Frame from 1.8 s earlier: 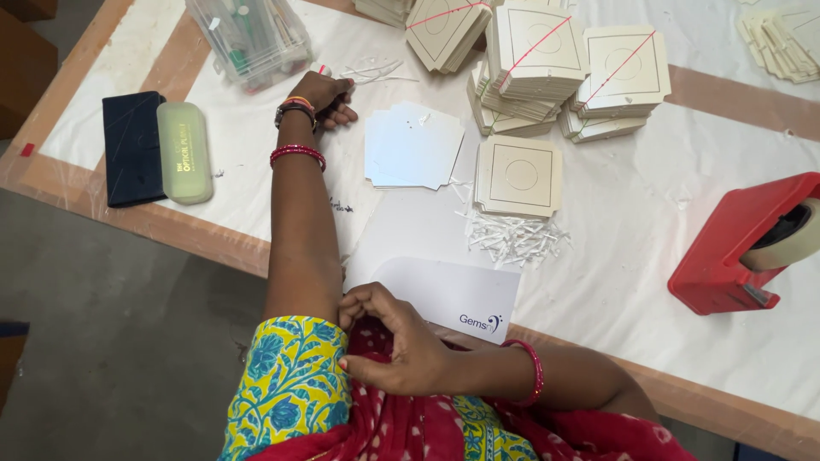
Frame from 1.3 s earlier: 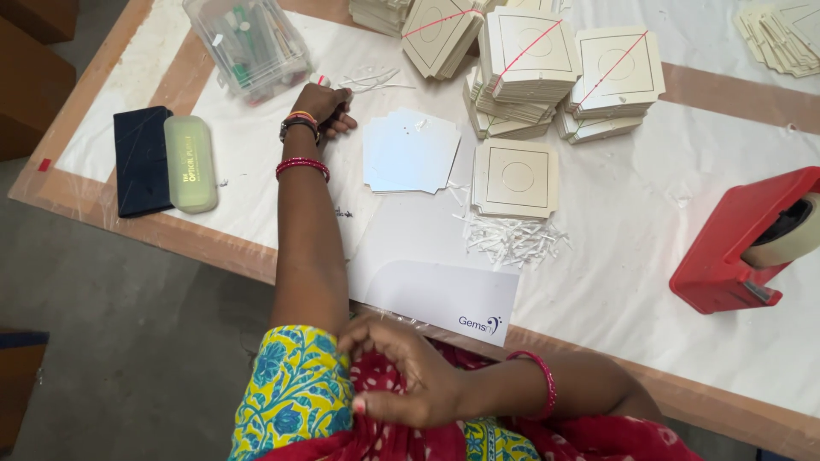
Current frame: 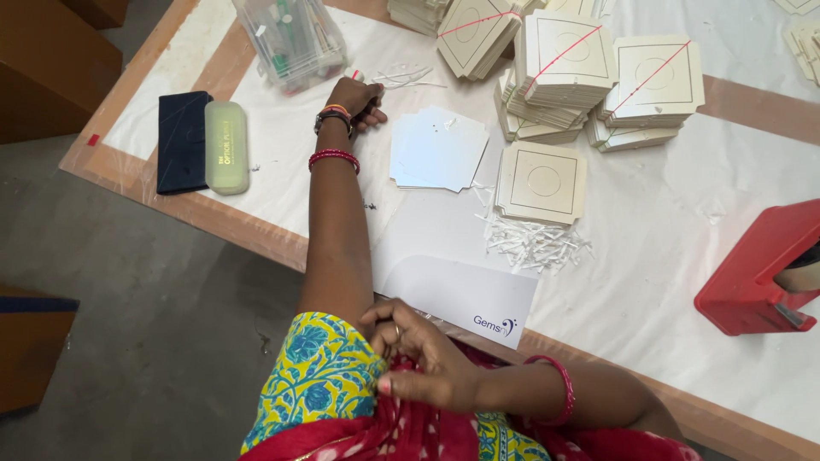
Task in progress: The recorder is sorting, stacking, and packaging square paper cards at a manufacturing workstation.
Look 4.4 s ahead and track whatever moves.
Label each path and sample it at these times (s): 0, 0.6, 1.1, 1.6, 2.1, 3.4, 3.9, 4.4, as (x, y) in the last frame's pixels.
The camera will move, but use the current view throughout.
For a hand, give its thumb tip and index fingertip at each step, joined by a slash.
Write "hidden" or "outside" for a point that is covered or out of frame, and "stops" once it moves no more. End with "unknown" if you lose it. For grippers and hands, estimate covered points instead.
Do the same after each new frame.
right hand: (382, 385)/(362, 323) (390, 367)/(372, 298) (388, 338)/(378, 274) (384, 337)/(384, 269) (385, 348)/(381, 275) (379, 356)/(369, 307) (379, 328)/(378, 277) (388, 378)/(368, 320)

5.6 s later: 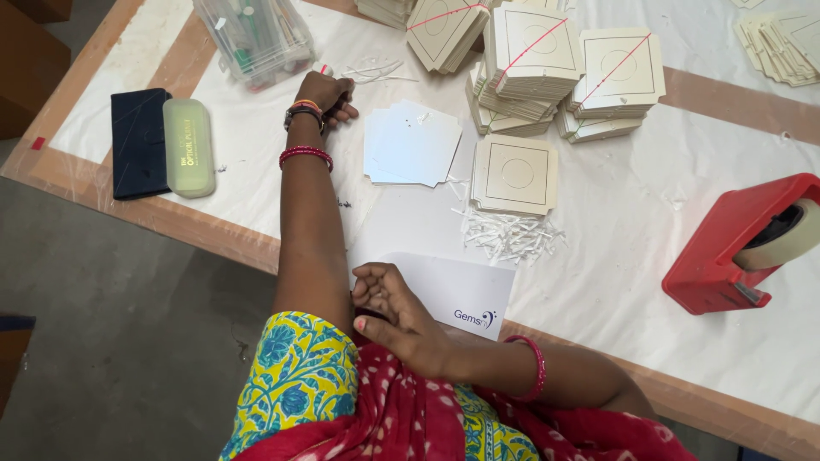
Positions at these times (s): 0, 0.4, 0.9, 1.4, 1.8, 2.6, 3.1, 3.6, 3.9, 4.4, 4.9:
left hand: (351, 82)/(348, 98) (351, 81)/(348, 98) (351, 82)/(348, 98) (351, 81)/(349, 98) (347, 81)/(347, 96) (347, 84)/(347, 96) (345, 80)/(345, 94) (348, 80)/(349, 94) (358, 69)/(353, 85) (482, 147)/(479, 124) (418, 113)/(401, 80)
right hand: (360, 323)/(356, 272) (366, 392)/(345, 333) (361, 319)/(353, 274) (366, 370)/(348, 317) (355, 336)/(345, 287) (349, 367)/(334, 305) (340, 348)/(319, 313) (352, 347)/(347, 323) (361, 312)/(365, 305) (374, 264)/(371, 251) (541, 166)/(565, 144)

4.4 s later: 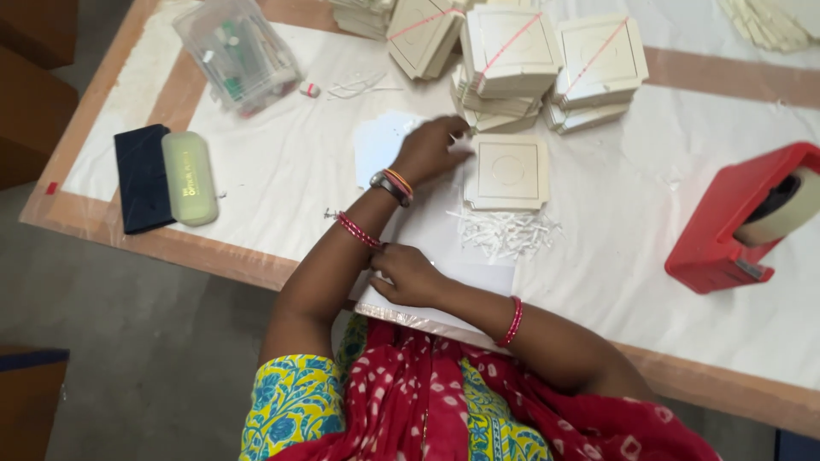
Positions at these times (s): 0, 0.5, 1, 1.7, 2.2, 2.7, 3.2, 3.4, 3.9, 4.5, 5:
stack of plain-backed cream cards: (391, 147) (391, 147) (394, 148) (394, 148) (407, 191) (407, 208) (433, 214) (427, 212) stops
left hand: (470, 155)/(465, 132) (404, 127)/(384, 96) (381, 148)/(341, 124) (377, 149)/(365, 123) (385, 215)/(376, 168) (388, 220)/(366, 177) (405, 226)/(398, 184) (408, 229)/(395, 190) (415, 235)/(407, 203) (408, 233)/(373, 187) (394, 225)/(382, 201)
right hand: (373, 282)/(369, 270) (532, 169)/(555, 144) (408, 159)/(444, 117) (409, 163)/(451, 106) (430, 218)/(442, 184) (429, 229)/(437, 206) (452, 231)/(437, 210) (452, 225)/(436, 216) (456, 226)/(432, 211) (438, 237)/(435, 217) (430, 230)/(433, 213)

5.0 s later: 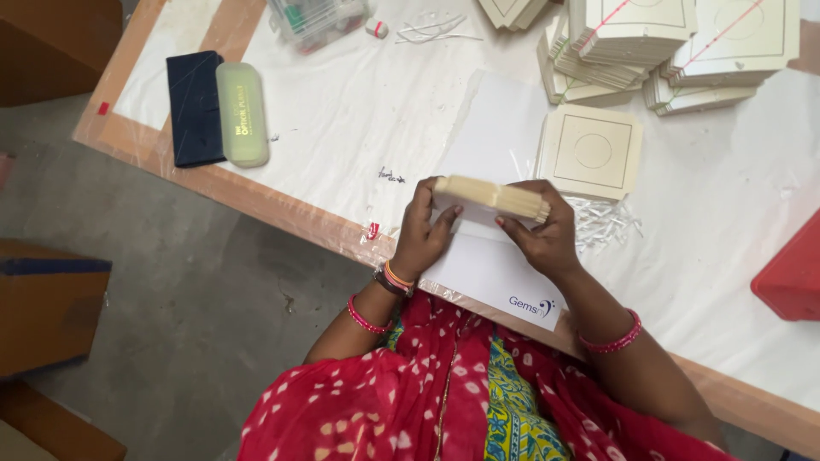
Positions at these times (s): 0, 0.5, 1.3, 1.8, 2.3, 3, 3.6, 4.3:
stack of plain-backed cream cards: (491, 201) (336, 104) (353, 101) stops
small batch of printed cream cards: hidden hidden hidden hidden hidden (607, 137) (601, 134) (542, 133)
left hand: (456, 207)/(447, 179) (321, 109)/(288, 86) (549, 152)/(549, 120) (534, 146)/(545, 105) (558, 151)/(573, 101) (568, 153)/(566, 126) (553, 147)/(542, 129) (496, 92)/(498, 99)
right hand: (496, 218)/(502, 200) (575, 172)/(587, 158) (621, 175)/(663, 149) (605, 192)/(657, 149) (631, 182)/(670, 153) (628, 173)/(660, 146) (595, 191)/(656, 139) (617, 193)/(634, 179)

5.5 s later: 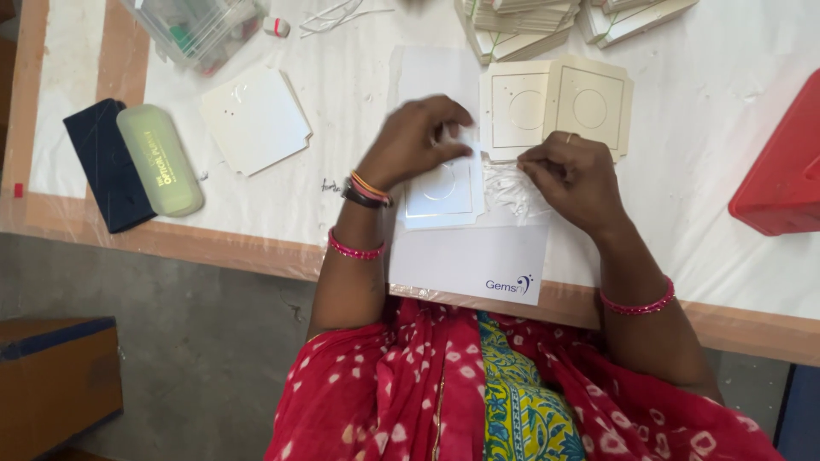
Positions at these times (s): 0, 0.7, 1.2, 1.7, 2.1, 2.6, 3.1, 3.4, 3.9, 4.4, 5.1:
printed cream card with punched holes: (438, 187) (438, 187) (438, 187) (438, 187) (438, 187) (438, 187) (438, 187) (438, 187) (438, 187) (438, 187) (472, 186)
short white elastic string: hidden (544, 148) (548, 155) (537, 154) (532, 153) (529, 148) (526, 150) (526, 148) (536, 160) (486, 215) (492, 204)
left hand: (466, 152)/(464, 128) (531, 157)/(527, 155) (538, 172)/(537, 165) (529, 164)/(528, 161) (526, 160)/(527, 153) (522, 152)/(525, 148) (525, 154)/(525, 140) (524, 157)/(528, 142) (484, 146)/(483, 129) (427, 228)/(427, 134) (433, 224)/(430, 132)
right hand: (523, 171)/(529, 168) (565, 135)/(554, 130) (565, 137)/(558, 137) (541, 153)/(557, 138) (534, 156)/(549, 139) (527, 156)/(528, 140) (534, 154)/(534, 148) (533, 154)/(536, 147) (531, 161)/(533, 158) (489, 223)/(487, 217) (495, 211)/(493, 207)

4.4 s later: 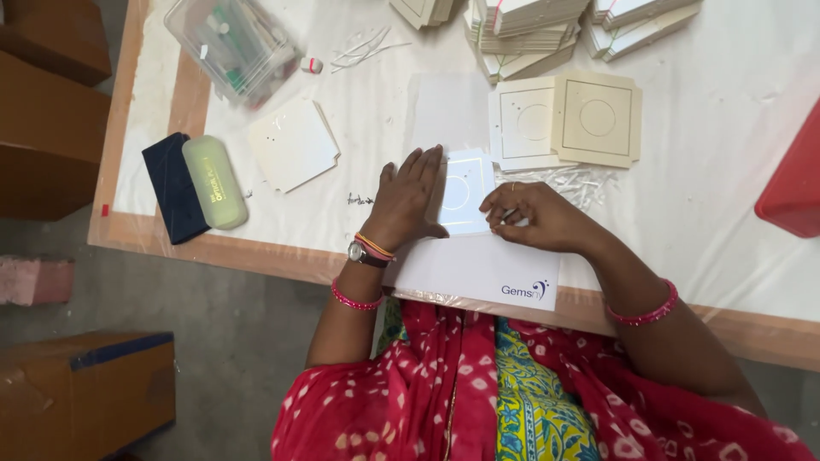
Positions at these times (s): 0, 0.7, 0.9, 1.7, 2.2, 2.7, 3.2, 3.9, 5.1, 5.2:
printed cream card with punched holes: (455, 192) (466, 188) (467, 199) (536, 214) (529, 175) (520, 164) (531, 166) (531, 174) (526, 206) (525, 207)
short white elastic string: (493, 223) (500, 212) (503, 193) (530, 165) (525, 186) (523, 188) (534, 192) (517, 194) stops
left hand: (441, 238)/(437, 149) (445, 234)/(436, 146) (437, 215)/(426, 160) (497, 194)/(495, 172) (506, 192)/(510, 169) (511, 200)/(521, 167) (511, 215)/(527, 170) (504, 197)/(510, 189) (504, 194)/(507, 199) (502, 197)/(507, 200)
right hand: (497, 230)/(495, 224) (502, 219)/(501, 215) (507, 200)/(505, 194) (541, 164)/(544, 162) (529, 188)/(534, 181) (526, 189)/(531, 185) (530, 190)/(534, 184) (519, 194)/(526, 188) (518, 205)/(523, 194) (516, 207)/(523, 196)

